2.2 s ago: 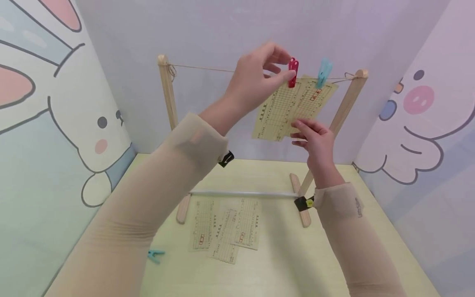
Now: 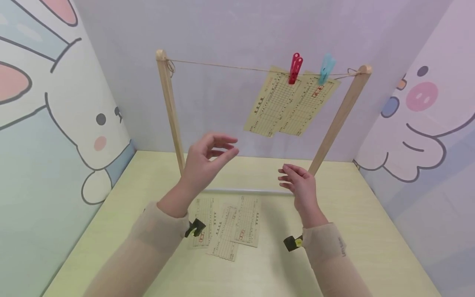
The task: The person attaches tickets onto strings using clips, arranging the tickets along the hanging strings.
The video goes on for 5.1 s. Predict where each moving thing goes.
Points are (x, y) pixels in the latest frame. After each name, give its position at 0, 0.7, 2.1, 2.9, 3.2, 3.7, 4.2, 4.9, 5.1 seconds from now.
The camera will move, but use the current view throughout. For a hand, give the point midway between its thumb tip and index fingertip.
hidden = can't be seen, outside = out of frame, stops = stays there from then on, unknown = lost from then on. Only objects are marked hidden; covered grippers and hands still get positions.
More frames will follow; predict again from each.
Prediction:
left hand: (235, 146) (214, 169) (179, 203) (158, 215) (151, 221) (149, 226) (156, 237) (157, 247) (158, 244)
right hand: (286, 167) (273, 187) (268, 212) (271, 219) (269, 221) (267, 221) (258, 221) (254, 225) (257, 225)

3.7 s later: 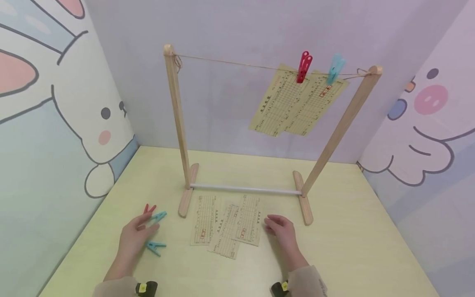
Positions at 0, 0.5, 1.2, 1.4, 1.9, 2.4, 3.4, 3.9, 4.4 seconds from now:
teal clothespin: (155, 247) (155, 247) (156, 244) (156, 240) (158, 238) (159, 232) (160, 227) (165, 221) (171, 213)
yellow paper ticket: (249, 219) (249, 219) (251, 219) (252, 220) (253, 220) (253, 219) (250, 222) (251, 214) (251, 205)
left hand: (151, 221) (158, 232) (159, 243) (159, 240) (160, 239) (158, 232) (157, 222) (161, 220) (165, 209)
right hand: (268, 221) (260, 220) (255, 224) (258, 224) (262, 222) (263, 222) (262, 224) (260, 221) (261, 211)

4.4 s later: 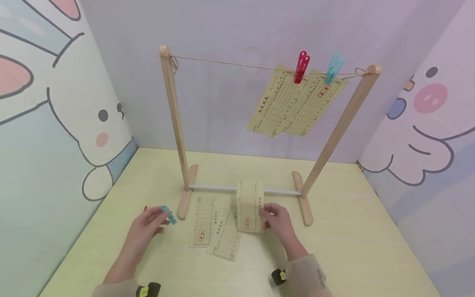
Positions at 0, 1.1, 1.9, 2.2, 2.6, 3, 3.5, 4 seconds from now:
teal clothespin: (169, 215) (188, 180) (207, 148) (211, 135) (217, 119) (224, 97) (236, 71) (245, 52)
yellow paper ticket: (250, 206) (249, 182) (253, 158) (256, 146) (262, 129) (262, 115) (258, 106) (256, 102)
left hand: (164, 211) (184, 173) (203, 143) (206, 128) (213, 111) (221, 88) (235, 59) (246, 36)
right hand: (260, 212) (261, 190) (265, 167) (269, 154) (275, 138) (274, 125) (268, 116) (266, 113)

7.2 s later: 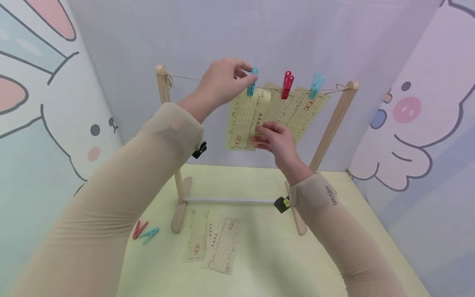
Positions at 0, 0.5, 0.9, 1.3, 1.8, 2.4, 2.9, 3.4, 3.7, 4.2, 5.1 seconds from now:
left hand: (255, 71) (255, 72) (255, 74) (253, 73) (251, 70) (242, 57) (236, 79) (204, 133) (190, 155) (179, 171) (150, 201)
right hand: (258, 124) (257, 128) (256, 129) (255, 130) (260, 135) (271, 149) (265, 169) (255, 193) (252, 201) (250, 211) (245, 225)

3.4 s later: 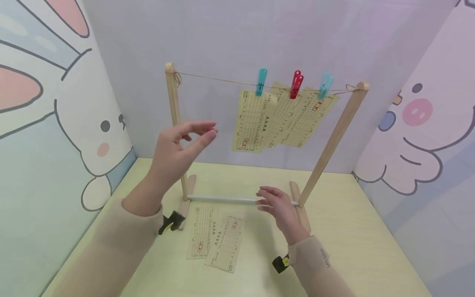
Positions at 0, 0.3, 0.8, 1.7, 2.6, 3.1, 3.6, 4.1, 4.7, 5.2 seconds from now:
red clothespin: (146, 224) (146, 224) (146, 224) (146, 224) (146, 224) (146, 222) (147, 221) (147, 218) (148, 213) (155, 209)
left hand: (213, 131) (198, 152) (187, 168) (157, 197) (141, 219) (144, 222) (145, 222) (144, 221) (142, 214) (147, 204)
right hand: (261, 191) (257, 199) (255, 210) (249, 223) (244, 230) stops

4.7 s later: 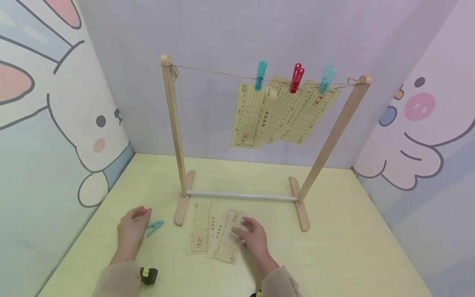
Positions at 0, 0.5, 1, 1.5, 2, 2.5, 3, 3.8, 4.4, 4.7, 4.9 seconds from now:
red clothespin: (145, 210) (152, 207) (159, 204) (163, 202) (166, 200) (174, 190) (178, 178) (191, 150) (202, 113) (204, 99) (206, 92)
yellow paper ticket: (226, 236) (227, 236) (229, 235) (231, 238) (228, 242) (230, 238) (230, 226) (231, 194) (230, 165) (228, 151) (228, 141)
left hand: (140, 211) (145, 200) (152, 196) (156, 194) (159, 192) (169, 184) (175, 175) (187, 146) (198, 106) (201, 89) (205, 82)
right hand: (238, 226) (241, 226) (241, 227) (239, 229) (238, 232) (238, 232) (238, 222) (240, 197) (239, 165) (239, 150) (240, 142)

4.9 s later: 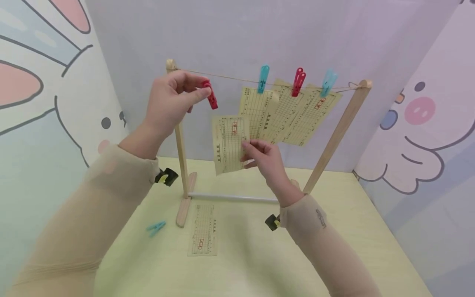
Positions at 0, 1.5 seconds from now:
red clothespin: (210, 95) (228, 67)
yellow paper ticket: (231, 144) (226, 114)
left hand: (209, 85) (229, 52)
right hand: (242, 144) (236, 111)

